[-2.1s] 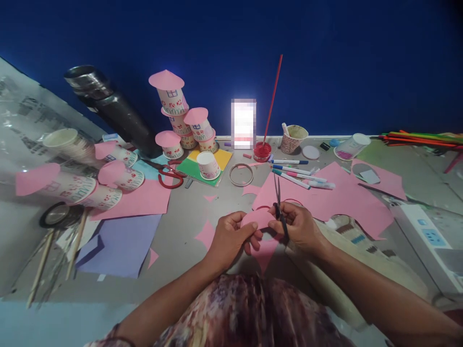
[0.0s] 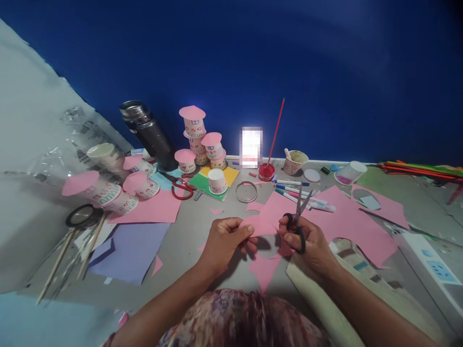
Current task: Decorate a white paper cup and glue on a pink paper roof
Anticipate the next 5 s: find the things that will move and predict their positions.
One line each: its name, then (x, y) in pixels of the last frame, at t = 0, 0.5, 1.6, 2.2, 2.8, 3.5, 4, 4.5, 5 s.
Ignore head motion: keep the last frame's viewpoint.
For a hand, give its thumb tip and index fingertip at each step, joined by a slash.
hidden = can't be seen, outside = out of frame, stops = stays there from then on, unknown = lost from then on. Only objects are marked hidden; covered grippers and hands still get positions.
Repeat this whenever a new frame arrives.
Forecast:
black-handled scissors: (297, 219) (295, 220) (279, 231) (276, 231) (284, 226) (280, 224) (291, 213) (285, 221) (273, 226)
pink paper circle: (260, 226) (258, 225) (263, 234) (261, 235) (267, 229) (262, 229) (257, 224) (265, 228) (245, 209)
left hand: (257, 226)/(254, 238) (256, 225)/(250, 236) (270, 247)/(262, 238) (261, 247)/(255, 229) (267, 242)/(261, 226) (268, 238)/(264, 243) (262, 228)/(257, 239) (268, 237)/(263, 236) (253, 209)/(243, 210)
right hand: (281, 234)/(279, 223) (280, 235)/(279, 224) (266, 245)/(273, 242) (264, 246)/(275, 243) (267, 239)/(277, 236) (265, 239)/(274, 237) (274, 229)/(278, 222) (267, 234)/(275, 229) (269, 241)/(266, 244)

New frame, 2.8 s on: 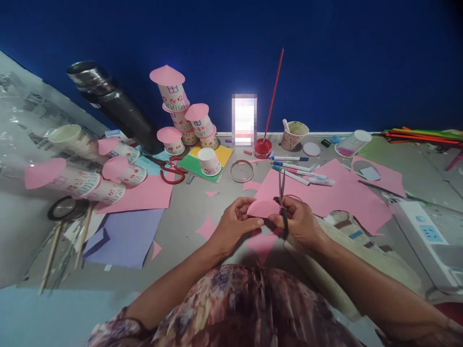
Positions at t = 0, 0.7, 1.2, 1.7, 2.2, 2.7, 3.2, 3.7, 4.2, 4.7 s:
black-handled scissors: (281, 204) (278, 203) (289, 191) (282, 199) (270, 205) (265, 214) (264, 214) stops
pink paper circle: (263, 208) (259, 209) (254, 204) (262, 207) (239, 190) (237, 191) (237, 192) stops
left hand: (264, 221)/(258, 206) (265, 217)/(261, 222) (258, 208)/(253, 219) (265, 216)/(260, 216) (247, 190)/(237, 191) (246, 189)/(234, 193) (245, 189)/(234, 192) (245, 190)/(233, 193) (244, 191)/(230, 193) (243, 193)/(230, 192)
right hand: (264, 218)/(274, 215) (262, 219)/(272, 216) (271, 208)/(275, 201) (264, 213)/(272, 208) (266, 221)/(263, 223) (261, 230)/(261, 233) (262, 231)/(265, 235) (263, 231)/(269, 236) (265, 234)/(270, 238) (269, 235)/(271, 240)

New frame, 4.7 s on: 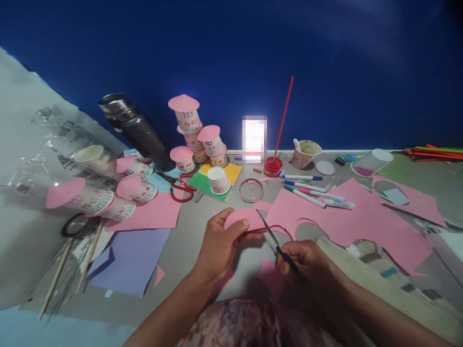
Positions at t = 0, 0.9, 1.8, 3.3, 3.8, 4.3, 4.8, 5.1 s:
black-handled scissors: (277, 246) (278, 248) (276, 253) (277, 256) stops
pink paper circle: (245, 219) (243, 222) (239, 228) (240, 234) (240, 236) (241, 237) (240, 239) (240, 242)
left hand: (256, 220)/(240, 217) (255, 223)/(239, 217) (250, 223)/(244, 227) (250, 229)/(248, 231) (251, 232)/(249, 238) (252, 235)/(249, 241) (251, 240)/(249, 244) (251, 243)/(249, 245)
right hand: (284, 269)/(287, 275) (282, 271)/(287, 278) (289, 273)/(297, 274) (288, 274)/(299, 274) (289, 273)/(297, 275) (289, 273)/(298, 274) (290, 276)/(300, 276) (288, 277)/(299, 278)

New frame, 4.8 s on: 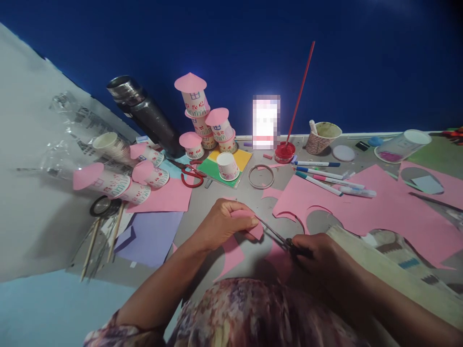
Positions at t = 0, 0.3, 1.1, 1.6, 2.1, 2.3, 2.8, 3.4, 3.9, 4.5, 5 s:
pink paper circle: (250, 223) (250, 225) (250, 228) (250, 223) (252, 225) (251, 226) (250, 229) (250, 233) (248, 227) (248, 221) (252, 224)
left hand: (261, 223)/(258, 228) (260, 226)/(258, 229) (262, 231)/(257, 236) (256, 215)/(253, 219) (258, 217)/(254, 222) (256, 219)/(253, 224) (257, 221)/(252, 229) (256, 228)/(251, 235) (258, 225)/(252, 229) (257, 212)/(252, 221) (259, 216)/(253, 224)
right hand: (298, 259)/(309, 261) (297, 260)/(308, 262) (301, 262)/(310, 263) (298, 259)/(308, 259) (300, 259)/(310, 260) (297, 259)/(309, 260) (293, 259)/(307, 265) (295, 261)/(306, 265) (299, 261)/(307, 261) (287, 253)/(304, 257) (296, 255)/(304, 257)

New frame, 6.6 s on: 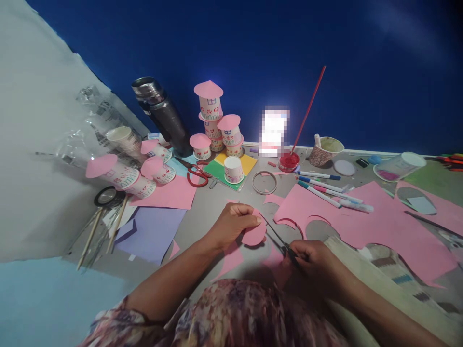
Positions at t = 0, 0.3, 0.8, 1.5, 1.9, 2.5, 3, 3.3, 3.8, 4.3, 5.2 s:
black-handled scissors: (286, 248) (286, 247) (286, 247) (286, 248) (292, 237) (308, 230) (307, 227) (303, 227) (304, 230) (320, 217) (318, 218)
pink paper circle: (254, 229) (252, 228) (253, 231) (253, 235) (258, 231) (291, 243) (291, 239) (287, 237) (282, 234) (291, 239) (290, 240)
left hand: (266, 221)/(259, 227) (265, 219)/(256, 225) (266, 222)/(260, 227) (264, 225)/(261, 232) (267, 219)/(263, 223) (291, 228)/(281, 232) (290, 223)/(284, 231) (288, 221)/(284, 229) (293, 238)/(286, 220) (301, 249)/(290, 227) (296, 241)/(288, 238)
right hand: (293, 262)/(297, 269) (292, 261)/(298, 269) (294, 262)/(301, 267) (289, 261)/(302, 267) (287, 252)/(294, 259) (295, 262)/(293, 243) (294, 255)/(291, 239) (290, 254)/(289, 239) (290, 240)/(294, 239) (300, 232)/(304, 226) (298, 235)/(303, 226)

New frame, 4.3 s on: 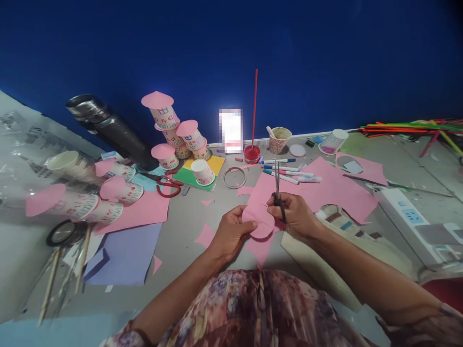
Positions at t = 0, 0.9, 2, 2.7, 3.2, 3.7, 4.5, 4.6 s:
black-handled scissors: (278, 196) (276, 197) (276, 197) (275, 195) (277, 194) (272, 203) (271, 200) (268, 208)
pink paper circle: (258, 221) (258, 222) (251, 208) (256, 216) (255, 211) (253, 221) (240, 203) (230, 198)
left hand: (265, 226)/(257, 212) (260, 221)/(257, 221) (252, 211)/(251, 211) (259, 219)/(252, 220) (256, 217)/(254, 213) (249, 223)/(244, 223) (244, 208)/(244, 203) (234, 204)/(234, 198)
right hand: (264, 213)/(269, 207) (262, 215)/(268, 208) (261, 214)/(266, 207) (261, 213)/(269, 207) (259, 211)/(269, 208) (258, 219)/(266, 214) (261, 218)/(261, 216) (262, 228)/(262, 225)

